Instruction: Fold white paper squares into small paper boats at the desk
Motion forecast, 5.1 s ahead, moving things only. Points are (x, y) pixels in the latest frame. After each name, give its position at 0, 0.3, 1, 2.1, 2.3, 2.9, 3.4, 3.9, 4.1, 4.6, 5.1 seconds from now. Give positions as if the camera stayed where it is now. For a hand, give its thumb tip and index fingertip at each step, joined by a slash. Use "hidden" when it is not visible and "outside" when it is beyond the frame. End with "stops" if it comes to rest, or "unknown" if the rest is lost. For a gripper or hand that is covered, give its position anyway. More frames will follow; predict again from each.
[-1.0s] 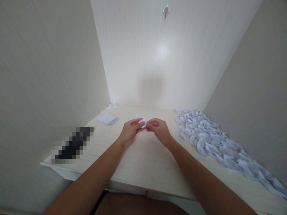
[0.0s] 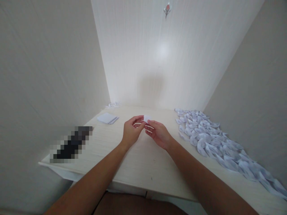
small folded white paper boat: (146, 119) (147, 119) (148, 122) (147, 126) (145, 127) (143, 126) (147, 124) (146, 124) (145, 123) (142, 125) (142, 123)
left hand: (148, 123)/(145, 116) (146, 121)/(145, 116) (146, 121)/(143, 115) (147, 123)/(145, 120) (147, 122)/(145, 124) (147, 122)/(144, 128) (148, 124)/(144, 120) (147, 126)/(145, 121) (146, 127)/(145, 121) (141, 126)/(142, 124) (140, 125)/(141, 123)
right hand: (147, 120)/(148, 122) (147, 121)/(147, 123) (145, 123)/(144, 124) (144, 128)/(145, 131) (142, 129)/(144, 132) (143, 128)/(143, 133) (146, 126)/(149, 131) (148, 123)/(152, 122) (147, 123)/(148, 121) (144, 128)/(143, 125) (144, 124)/(145, 126)

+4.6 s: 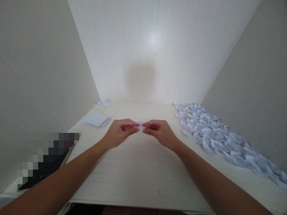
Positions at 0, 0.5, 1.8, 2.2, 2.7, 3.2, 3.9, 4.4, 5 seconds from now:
right hand: (143, 131)/(142, 126) (143, 125)/(144, 127) (141, 124)/(144, 122) (140, 126)/(142, 123) (140, 128)/(142, 127) (141, 128)/(146, 128) (142, 128)/(141, 125) (142, 126)/(141, 127) (141, 125)/(142, 127)

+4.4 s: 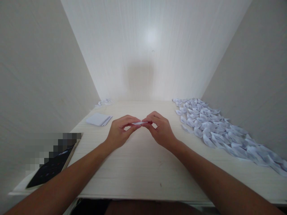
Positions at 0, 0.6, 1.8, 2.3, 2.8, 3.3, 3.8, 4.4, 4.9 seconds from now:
small folded white paper boat: (140, 123) (140, 122) (140, 125) (140, 123) (140, 123) (140, 126) (140, 127) (139, 129) (139, 129)
left hand: (140, 125)/(142, 122) (140, 122)/(139, 119) (141, 126)/(141, 121) (138, 121)/(138, 119) (137, 122)/(138, 119) (137, 126)/(139, 121) (139, 128)/(140, 123) (138, 130)/(139, 124) (137, 130)/(138, 124)
right hand: (142, 122)/(141, 123) (141, 122)/(142, 124) (141, 123)/(142, 124) (142, 123)/(141, 122) (143, 121)/(142, 119) (142, 126)/(141, 121) (142, 126)/(143, 123) (140, 131)/(141, 126) (140, 129)/(140, 127)

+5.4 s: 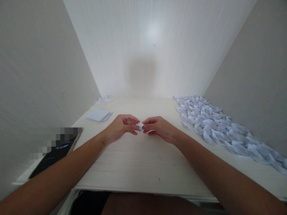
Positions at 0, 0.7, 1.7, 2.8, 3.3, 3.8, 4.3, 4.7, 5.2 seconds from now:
small folded white paper boat: (140, 127) (140, 126) (140, 126) (142, 127) (141, 127) (141, 128) (143, 124) (146, 133) (143, 128)
left hand: (139, 127)/(139, 122) (141, 127)/(139, 123) (144, 126)/(140, 125) (140, 126)/(136, 132) (141, 126)/(138, 133) (141, 127)/(139, 132) (142, 125)/(138, 132) (143, 135)/(147, 130) (143, 128)/(140, 128)
right hand: (141, 128)/(143, 126) (142, 126)/(142, 127) (141, 125)/(141, 127) (142, 124)/(144, 130) (145, 127)/(142, 130) (145, 128)/(142, 130) (145, 124)/(146, 129) (148, 131)/(149, 129) (144, 130)/(145, 127)

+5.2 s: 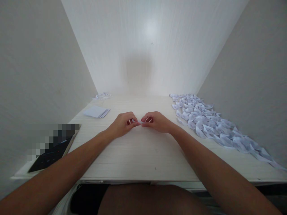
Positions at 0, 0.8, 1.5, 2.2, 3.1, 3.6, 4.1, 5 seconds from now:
small folded white paper boat: (140, 124) (140, 117) (139, 115) (141, 117) hidden hidden hidden hidden
white paper square: (96, 111) (96, 111) (96, 111) (96, 111) (96, 111) (96, 111) (95, 111) (95, 102)
left hand: (140, 123)/(137, 124) (138, 118)/(138, 119) (139, 117)/(138, 115) (140, 119)/(139, 117) (143, 125)/(143, 126) stops
right hand: (141, 125)/(142, 123) (143, 116)/(143, 120) (143, 115)/(142, 118) (144, 118)/(143, 119) (127, 104)/(130, 100) (88, 120)/(93, 106) (93, 117)/(98, 108) (97, 103)/(98, 97)

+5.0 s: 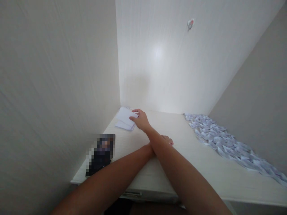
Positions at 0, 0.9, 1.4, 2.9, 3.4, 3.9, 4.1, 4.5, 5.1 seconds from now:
white paper square: (127, 116) (185, 144) (180, 137) (172, 139) (172, 141) (173, 145) (173, 146) (175, 146) (177, 146)
right hand: (131, 118)/(132, 112) (189, 137)/(188, 139) (195, 140)/(193, 134) (183, 139)/(180, 142) (181, 138)/(183, 140) (180, 140)/(181, 141) (181, 140)/(181, 140) stops

